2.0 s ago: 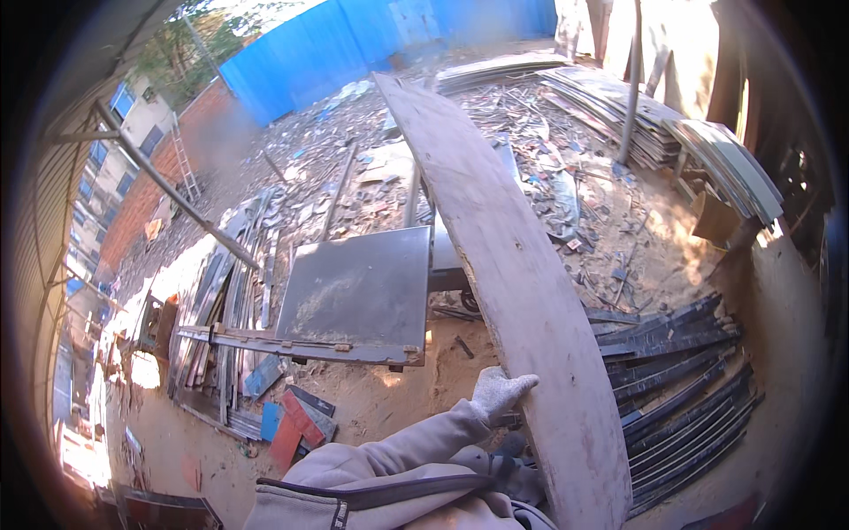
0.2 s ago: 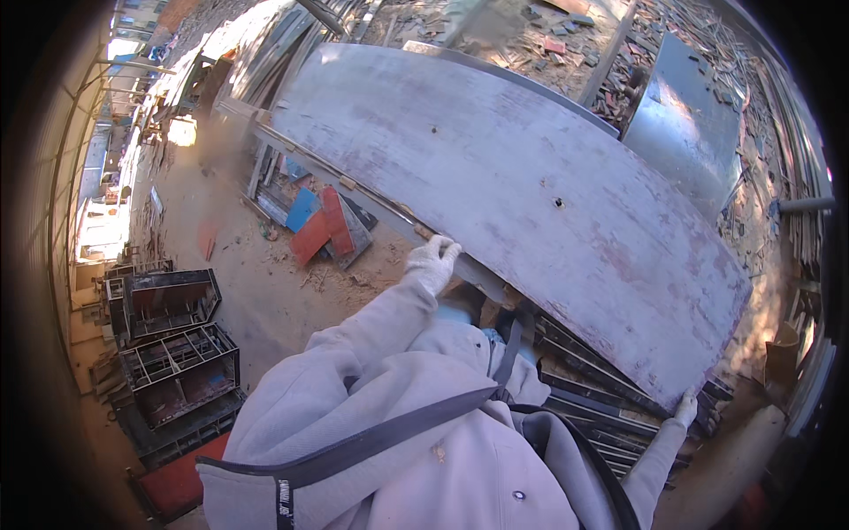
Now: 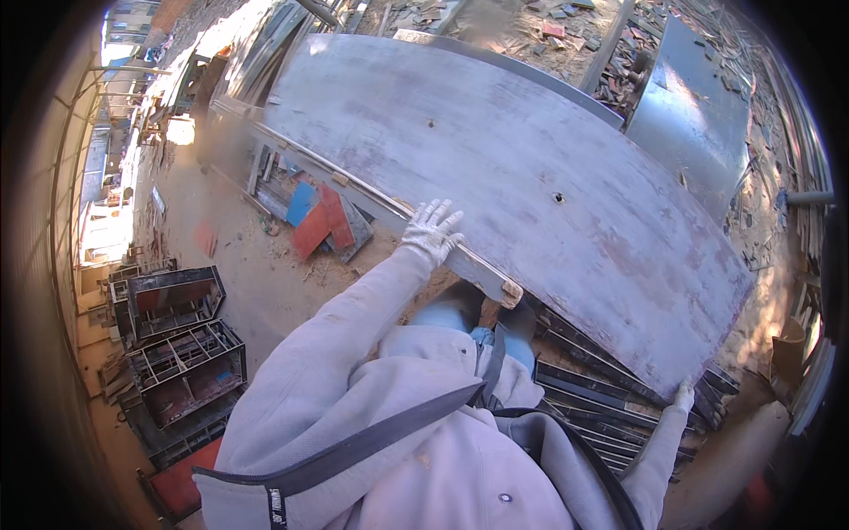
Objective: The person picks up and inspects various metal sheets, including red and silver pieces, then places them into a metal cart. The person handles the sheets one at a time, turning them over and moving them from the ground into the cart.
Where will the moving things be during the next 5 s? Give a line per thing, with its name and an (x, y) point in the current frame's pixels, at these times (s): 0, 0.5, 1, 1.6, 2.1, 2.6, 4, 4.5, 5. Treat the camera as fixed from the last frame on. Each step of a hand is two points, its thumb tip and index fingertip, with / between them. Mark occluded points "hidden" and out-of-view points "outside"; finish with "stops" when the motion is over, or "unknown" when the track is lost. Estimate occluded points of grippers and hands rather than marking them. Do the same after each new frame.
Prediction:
long red and grey board: (491, 172) (508, 173) (501, 152) (470, 151) (435, 166) (437, 191) (312, 326) (432, 439) (524, 494)
short red and grey board: hidden hidden hidden hidden (626, 297) (649, 272) (464, 475) stops
dark metal sliding saw table with fence: (378, 212) (367, 214) (373, 190) (375, 196) (376, 197) (362, 237) (379, 298) stops
left hand: (456, 241)/(453, 215) (447, 243)/(445, 223) (465, 222)/(462, 203) (466, 224)/(463, 206) (468, 227)/(466, 211) (434, 256)/(435, 241) (284, 326)/(297, 309) (393, 415)/(399, 408) (494, 459)/(499, 450)
right hand: (685, 368)/(684, 374) (624, 350)/(661, 345) (586, 312)/(613, 290) (591, 313)/(615, 291) (589, 317)/(614, 298) (657, 341)/(650, 354) (399, 396)/(407, 385) outside/(482, 528) outside

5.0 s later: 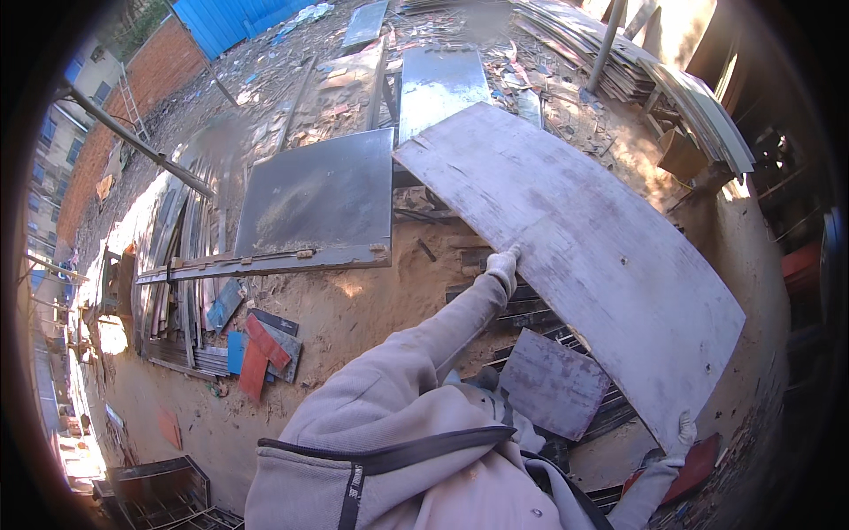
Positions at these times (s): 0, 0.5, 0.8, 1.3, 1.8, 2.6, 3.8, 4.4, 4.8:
long red and grey board: (590, 245) (585, 179) (580, 163) (577, 156) (583, 166) (565, 230) (647, 314) (423, 316) (463, 312)
left hand: (516, 241)/(516, 243) (520, 176)/(522, 179) (506, 159)/(509, 164) (508, 152)/(509, 161) (501, 149)/(504, 158) (462, 188)/(468, 196) (589, 315)/(617, 303) (571, 463)/(575, 461) (581, 494)/(581, 489)
right hand: (688, 408)/(677, 403) (714, 314)/(702, 314) (711, 281)/(698, 283) (713, 270)/(698, 273) (692, 292)/(683, 296) (628, 411)/(623, 408) (792, 386)/(772, 350) (680, 494)/(673, 501) (648, 526)/(643, 520)

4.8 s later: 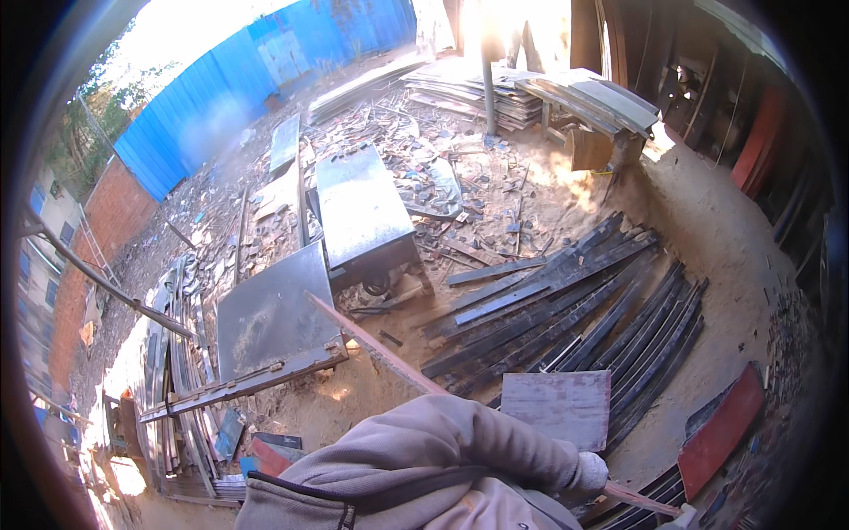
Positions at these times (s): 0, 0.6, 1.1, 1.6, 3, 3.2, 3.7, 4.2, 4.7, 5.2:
long red and grey board: (418, 379) (492, 317) (483, 295) (476, 248) (456, 268) (469, 284) (452, 328) (702, 397) (714, 422) (714, 422)
left hand: (588, 494)/(587, 489) (470, 368)/(488, 349) (429, 301)/(433, 313) (429, 259)/(427, 271) (378, 262)/(380, 267) (366, 260)/(377, 265) (427, 283)/(429, 281) (582, 380)/(609, 373) (307, 321)/(308, 321) (327, 394)/(327, 404)
right hand: (688, 489)/(684, 485) (633, 433)/(638, 422) (642, 397)/(637, 392) (640, 313)/(641, 313) (516, 383)/(527, 378) (518, 382)/(521, 384) (436, 493)/(441, 492) (577, 522)/(587, 517) (506, 430)/(503, 431) (485, 419)/(483, 420)

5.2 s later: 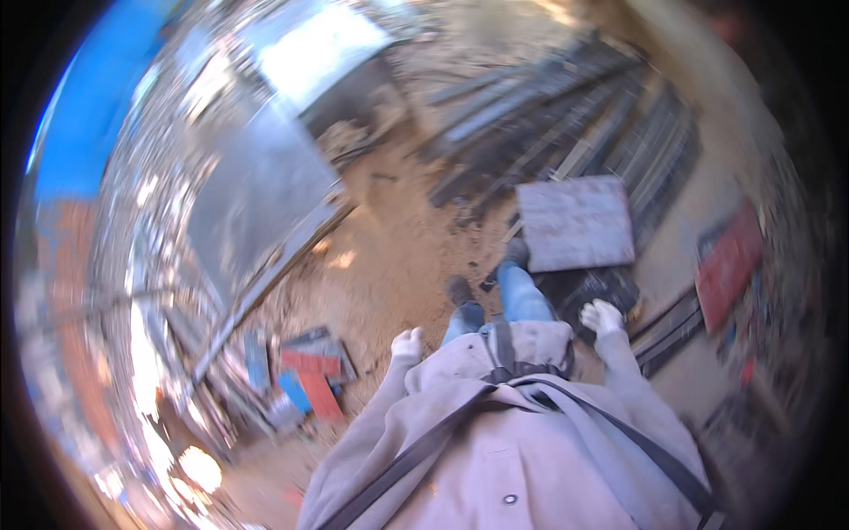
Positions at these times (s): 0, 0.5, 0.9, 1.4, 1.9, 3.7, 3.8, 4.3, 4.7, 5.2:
short red and grey board: (576, 223) (576, 223) (576, 223) (568, 224) (567, 211) (259, 174) (255, 171) (272, 210) stops
left hand: (417, 330)/(416, 338) (419, 357)/(420, 354) (454, 362)/(455, 365) (465, 352)/(462, 354) (489, 352)/(477, 348) (175, 295)/(185, 293) (168, 297)/(176, 293) (176, 284)/(181, 276) (185, 281)/(189, 274) (185, 283)/(189, 277)
right hand: (593, 299)/(592, 301) (585, 274)/(581, 277) (566, 300)/(563, 308) (553, 264)/(544, 275) (581, 233)/(581, 245) (392, 93)/(374, 80) (382, 94)/(372, 77) (335, 128)/(330, 126) (346, 197)/(355, 193) (353, 203)/(362, 192)

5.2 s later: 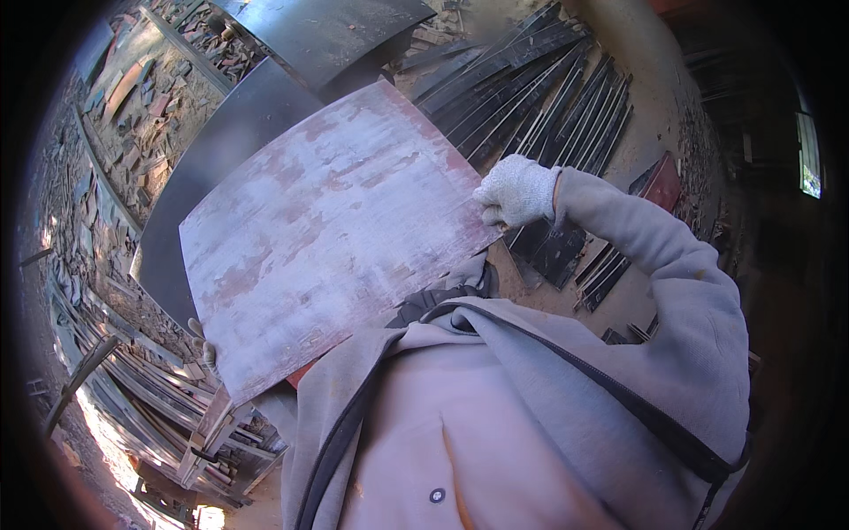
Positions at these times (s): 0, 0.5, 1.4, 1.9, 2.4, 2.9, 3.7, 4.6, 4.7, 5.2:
short red and grey board: (334, 236) (335, 236) (328, 90) outside (486, 64) (466, 80) (488, 81) (511, 83) (506, 83) (511, 89)
left hand: (210, 365)/(197, 350) (208, 365)/(194, 351) (222, 257)/(213, 236) (436, 71)/(411, 48) (437, 101)/(428, 112) (405, 116)/(407, 127) (450, 80)/(436, 93) (533, 71)/(514, 77) (491, 67)/(477, 77) (501, 71)/(487, 81)
right hand: (495, 219)/(496, 206) (495, 213)/(496, 203) (552, 104)/(517, 78) (568, 98)/(531, 95) (574, 85)/(565, 106) (548, 93)/(549, 115) (558, 93)/(565, 118) (557, 115)/(551, 136) (567, 111)/(570, 133) (567, 109)/(568, 132)

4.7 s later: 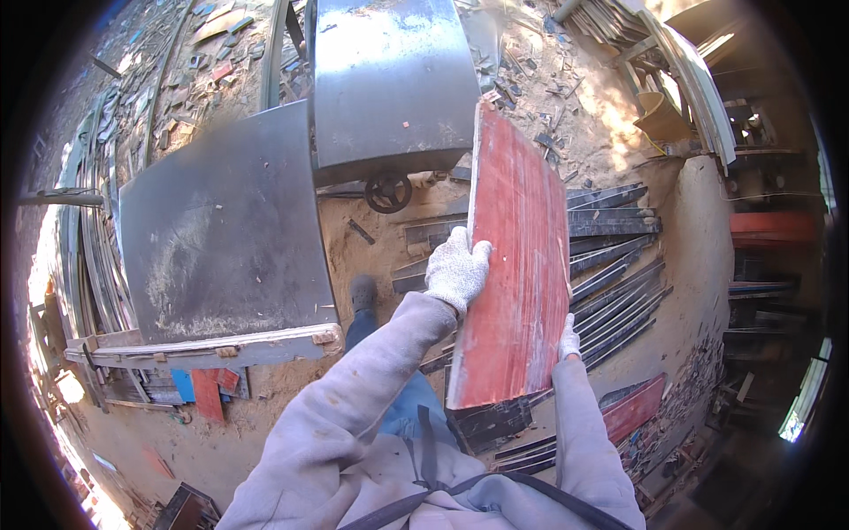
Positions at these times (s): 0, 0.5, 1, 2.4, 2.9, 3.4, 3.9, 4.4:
short red and grey board: (515, 258) (516, 267) (545, 232) (548, 221) (552, 237) (535, 273) (529, 269) (486, 279)
left hand: (486, 244)/(467, 246) (491, 255)/(472, 258) (543, 267)/(522, 261) (546, 244)/(523, 234) (533, 264)/(515, 248) (511, 274)/(495, 261) (480, 261)/(468, 249) (397, 297)/(395, 316)
right hand: (568, 311)/(560, 332) (569, 309)/(558, 331) (576, 306)/(559, 316) (585, 323)/(567, 332) (584, 324)/(566, 333) (580, 336)/(564, 346) (596, 321)/(586, 336) (585, 331)/(570, 345)

